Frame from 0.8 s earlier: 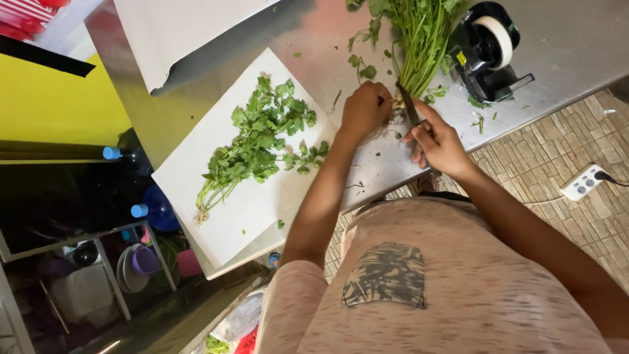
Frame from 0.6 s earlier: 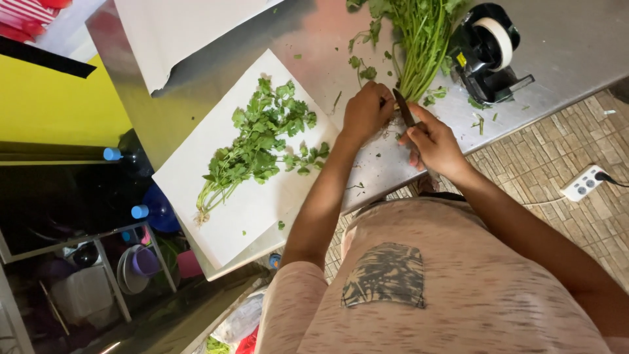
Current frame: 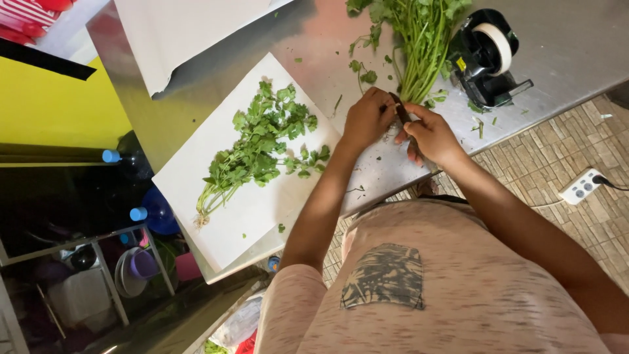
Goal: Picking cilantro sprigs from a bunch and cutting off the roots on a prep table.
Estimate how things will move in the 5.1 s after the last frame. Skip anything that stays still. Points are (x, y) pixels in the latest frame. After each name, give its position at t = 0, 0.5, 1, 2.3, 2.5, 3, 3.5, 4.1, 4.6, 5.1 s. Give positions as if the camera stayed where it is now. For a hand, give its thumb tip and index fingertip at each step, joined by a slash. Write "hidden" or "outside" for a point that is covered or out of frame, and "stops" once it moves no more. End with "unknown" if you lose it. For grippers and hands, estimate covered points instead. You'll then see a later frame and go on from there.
kitchen knife with wooden handle: (408, 126) (581, 79) (554, 73) (560, 75) stops
large cilantro bunch with roots: (419, 43) (417, 45) (417, 45) (389, 23) (398, 30) (410, 33) (424, 25) (412, 29) (407, 28) (441, 21)
left hand: (393, 107)/(390, 105) (326, 66)/(328, 67) (333, 29)/(338, 26) (378, 51)/(379, 61) (401, 70)/(390, 59) (406, 100)/(387, 60) (403, 91)/(399, 82) (399, 91)/(398, 91) (400, 96)/(399, 97) (415, 98)/(411, 101)
right hand: (410, 124)/(405, 105) (580, 61)/(572, 68) (553, 78)/(566, 59) (398, 110)/(396, 104) (432, 90)/(435, 84) (415, 85)/(418, 86) (408, 87)/(418, 64) (402, 90)/(416, 66) (404, 90)/(412, 71) (448, 43)/(437, 39)

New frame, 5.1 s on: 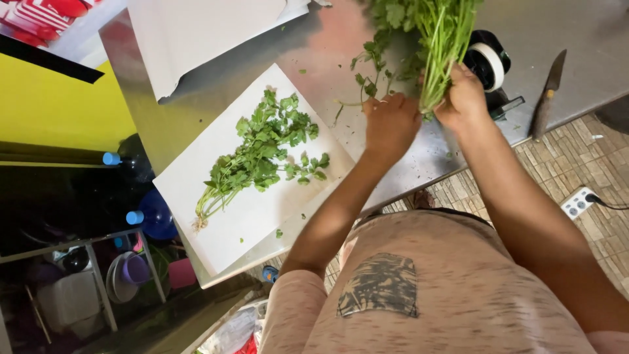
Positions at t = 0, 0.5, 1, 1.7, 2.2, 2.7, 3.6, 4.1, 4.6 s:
large cilantro bunch with roots: (440, 41) (468, 42) (449, 58) (420, 79) (416, 101) (402, 90) (410, 87) (418, 83) (423, 76)
left hand: (415, 112)/(411, 115) (414, 84)/(412, 87) (409, 62)/(410, 48) (414, 71)/(399, 56) (338, 106)/(336, 102) (397, 140)/(391, 141) (395, 135)/(394, 130) (390, 135)/(390, 126) (394, 130)/(386, 121)
right hand: (447, 62)/(437, 58) (476, 51)/(447, 52) (441, 84)/(420, 85) (431, 127)/(412, 121) (416, 156)/(423, 142) (404, 134)/(403, 116) (412, 140)/(417, 106) (414, 143)/(426, 103) (396, 143)/(404, 133)

